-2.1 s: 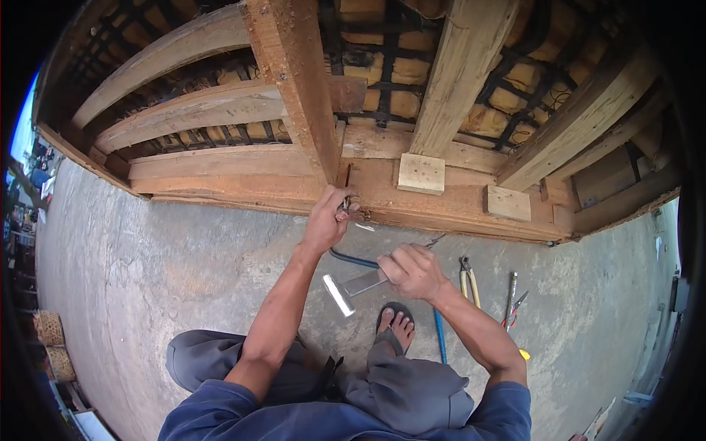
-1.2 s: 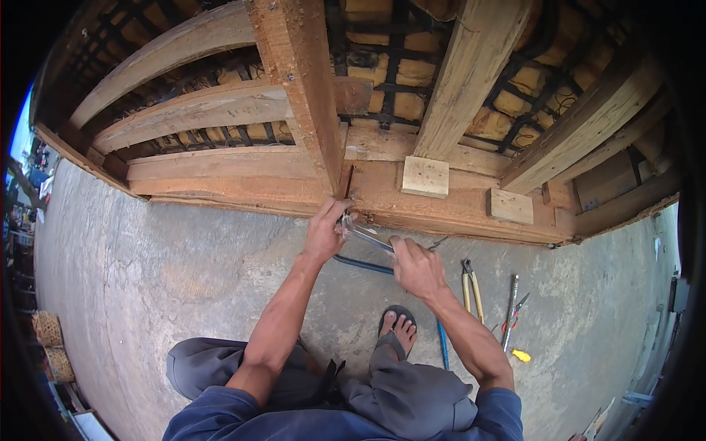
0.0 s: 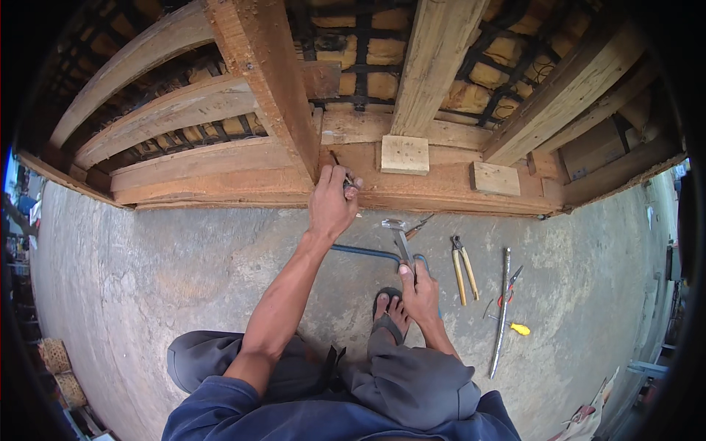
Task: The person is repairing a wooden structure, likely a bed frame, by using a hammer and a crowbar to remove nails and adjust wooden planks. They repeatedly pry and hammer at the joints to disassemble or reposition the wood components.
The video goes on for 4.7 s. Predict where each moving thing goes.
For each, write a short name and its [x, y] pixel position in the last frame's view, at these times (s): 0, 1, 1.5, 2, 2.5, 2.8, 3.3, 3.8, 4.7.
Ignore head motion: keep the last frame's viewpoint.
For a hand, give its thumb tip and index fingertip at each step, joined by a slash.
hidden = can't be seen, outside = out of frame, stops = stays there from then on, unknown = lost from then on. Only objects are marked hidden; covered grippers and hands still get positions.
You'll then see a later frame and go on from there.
steel hammer: [403, 247] [448, 280] stops
dark-handled screwdriver: [345, 176] [367, 224] [326, 210] [319, 248] [311, 267] [334, 287] stops
short dark blue crowbar: [364, 251] [364, 251] [364, 251] [364, 251] [371, 246] [372, 242] [366, 236] [345, 212] [330, 262]
long bright blue crowbar: [431, 289] [431, 289] [431, 289] [431, 289] [430, 286] [428, 285] [427, 285] [429, 284] [368, 189]
left hand: [357, 184]/[349, 179] [383, 220]/[372, 225] [353, 203]/[341, 214] [329, 255]/[314, 250] [354, 242]/[350, 233] [374, 241]/[376, 231] [383, 229]/[393, 227] [350, 191]/[361, 193] [339, 262]/[332, 258]
right hand: [402, 267]/[405, 263] [456, 283]/[472, 268] [414, 267]/[419, 254] [389, 266]/[393, 256] [426, 287]/[433, 278] [426, 286]/[433, 277] [426, 287]/[433, 278] [428, 287]/[434, 277] [348, 143]/[362, 146]

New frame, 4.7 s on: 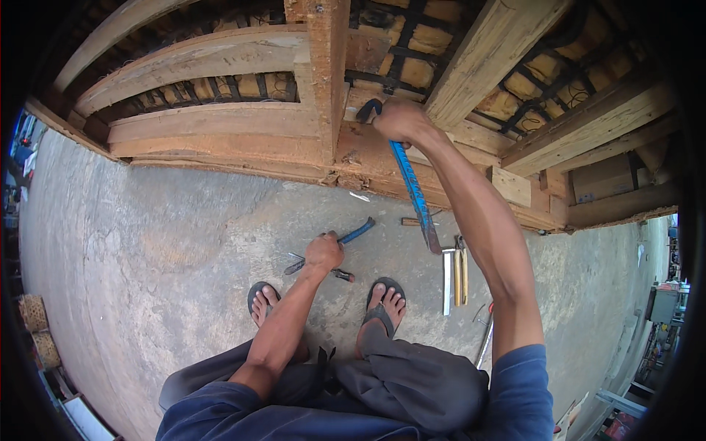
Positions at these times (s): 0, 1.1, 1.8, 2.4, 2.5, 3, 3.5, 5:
steel hammer: [447, 279] [450, 274] [450, 133] [407, 92] [400, 86] [402, 99] hidden hidden
short dark blue crowbar: [336, 243] hidden [282, 232] stops
long bright blue crowbar: [407, 172] [370, 157] [384, 159] [385, 147] [386, 147] [394, 132] [399, 121] [403, 98]
left hand: [340, 244]/[333, 239] [409, 181]/[387, 183] [422, 166]/[399, 171] [425, 143]/[399, 153] [420, 141]/[398, 151] [424, 117]/[407, 132] [424, 99]/[407, 119] [415, 75]/[408, 93]
right hand: [378, 123]/[390, 129] [448, 272]/[463, 270] [464, 169]/[461, 156] [410, 97]/[410, 84] [404, 104]/[405, 91] [413, 104]/[418, 90] [406, 102]/[405, 92] [410, 93]/[417, 104]

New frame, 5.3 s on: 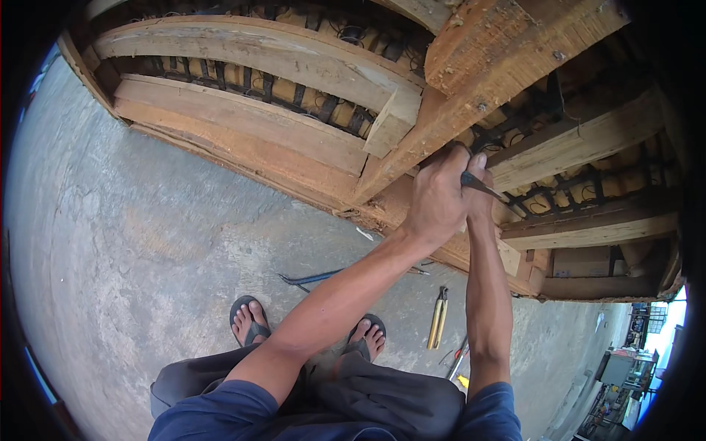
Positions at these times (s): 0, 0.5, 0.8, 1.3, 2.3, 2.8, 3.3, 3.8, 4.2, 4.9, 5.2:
steel hammer: hidden hidden hidden [445, 150] [416, 172] [431, 150] [432, 147] [411, 177] [434, 146] [432, 147] [418, 163]
long bright blue crowbar: [457, 176] [460, 175] [458, 184] [450, 187] [354, 278] [327, 247] stops
left hand: [485, 160]/[465, 174] [482, 159]/[465, 174] [485, 164]/[468, 176] [471, 166]/[459, 180] [388, 250]/[361, 277] [352, 221]/[341, 255] [353, 222]/[344, 255] [347, 222]/[340, 255] [355, 218]/[347, 250] [353, 223]/[344, 257] unknown
right hand: [453, 158]/[451, 165] [460, 156]/[450, 162] [466, 160]/[457, 158] [443, 171]/[446, 167] [436, 172]/[433, 163] [440, 166]/[434, 158] [438, 155]/[439, 152] [433, 160]/[427, 153] [438, 156]/[439, 154] [438, 151]/[440, 151] [439, 159]/[443, 155]

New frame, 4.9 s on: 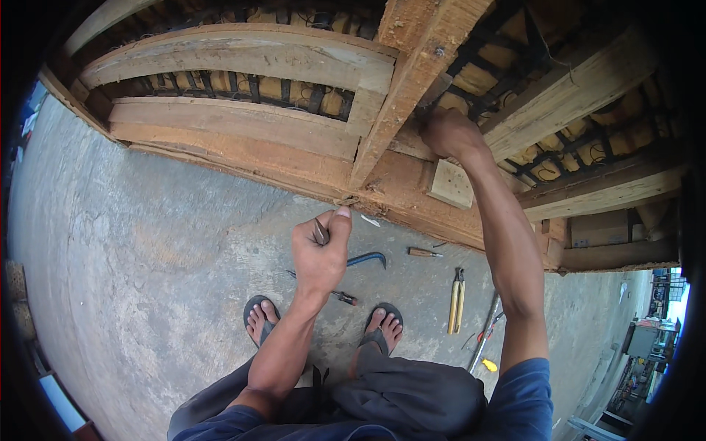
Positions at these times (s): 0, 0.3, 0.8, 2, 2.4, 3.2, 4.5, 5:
steel hammer: [420, 123] [409, 142] [421, 126] [408, 136] [402, 142] [401, 150] [405, 146] [408, 160]
long bright blue crowbar: [321, 234] [321, 235] [322, 236] [338, 239] [322, 234] [347, 238] [335, 241] [341, 240]
right hand: [426, 126]/[430, 127] [429, 135]/[434, 131] [427, 137]/[431, 135] [429, 134]/[431, 133] [428, 133]/[431, 131] [421, 158]/[422, 157] [426, 158]/[430, 159] [424, 164]/[430, 163]

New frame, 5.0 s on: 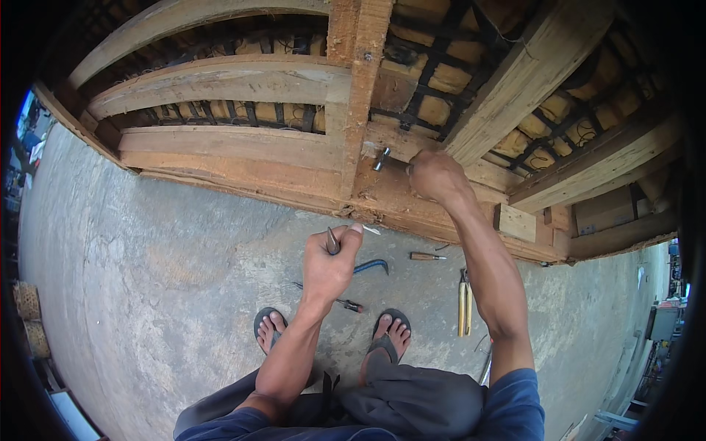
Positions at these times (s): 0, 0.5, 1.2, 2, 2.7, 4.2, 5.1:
steel hammer: [398, 165] [386, 159] [407, 255] [443, 305] stops
short dark blue crowbar: [357, 268] [357, 268] [357, 268] [357, 268] [357, 268] [357, 268] [344, 273]
long bright blue crowbar: [333, 243] [339, 245] [325, 241] [356, 231] [413, 156] [417, 117] [452, 287]
left hand: [357, 225]/[347, 257] [362, 226]/[350, 261] [342, 216]/[333, 248] [364, 220]/[356, 256] [394, 110]/[384, 151] [435, 50]/[426, 67] [363, 271]/[356, 257]
right hand: [414, 166]/[421, 165] [407, 160]/[413, 161] [425, 266]/[426, 263] [448, 317]/[458, 306] [401, 325]/[403, 314] [412, 317]/[414, 305] [452, 327]/[454, 339]

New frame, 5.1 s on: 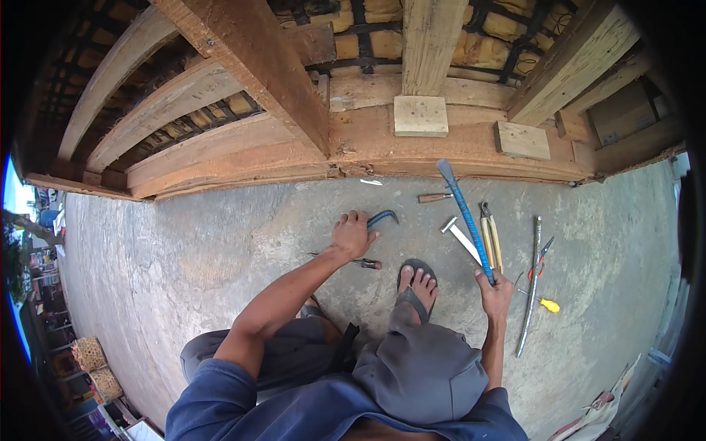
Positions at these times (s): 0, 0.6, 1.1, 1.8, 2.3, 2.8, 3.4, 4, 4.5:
steel hammer: [464, 243] [464, 243] [464, 243] [464, 243] [464, 243] [464, 243] [464, 243] [449, 232] [388, 307]
short dark blue crowbar: [355, 232] [427, 204] [371, 142] [358, 134] [359, 138] [351, 147] [347, 147] [353, 151] [354, 153]
long bright blue crowbar: [470, 226] [508, 235] stops
left hand: [375, 225]/[366, 213] [436, 215]/[444, 203] [382, 153]/[390, 127] [375, 144]/[377, 119] [358, 144]/[360, 122] [353, 146]/[355, 127] [349, 146]/[352, 125] [356, 152]/[359, 137] [359, 158]/[358, 136]
right hand: [479, 270]/[485, 283] [466, 234]/[483, 207] [397, 150]/[390, 133] [401, 146]/[388, 122] [492, 262]/[498, 253] [515, 257]/[527, 252] [489, 252]/[505, 245] [443, 250]/[456, 237] [405, 263]/[417, 248]

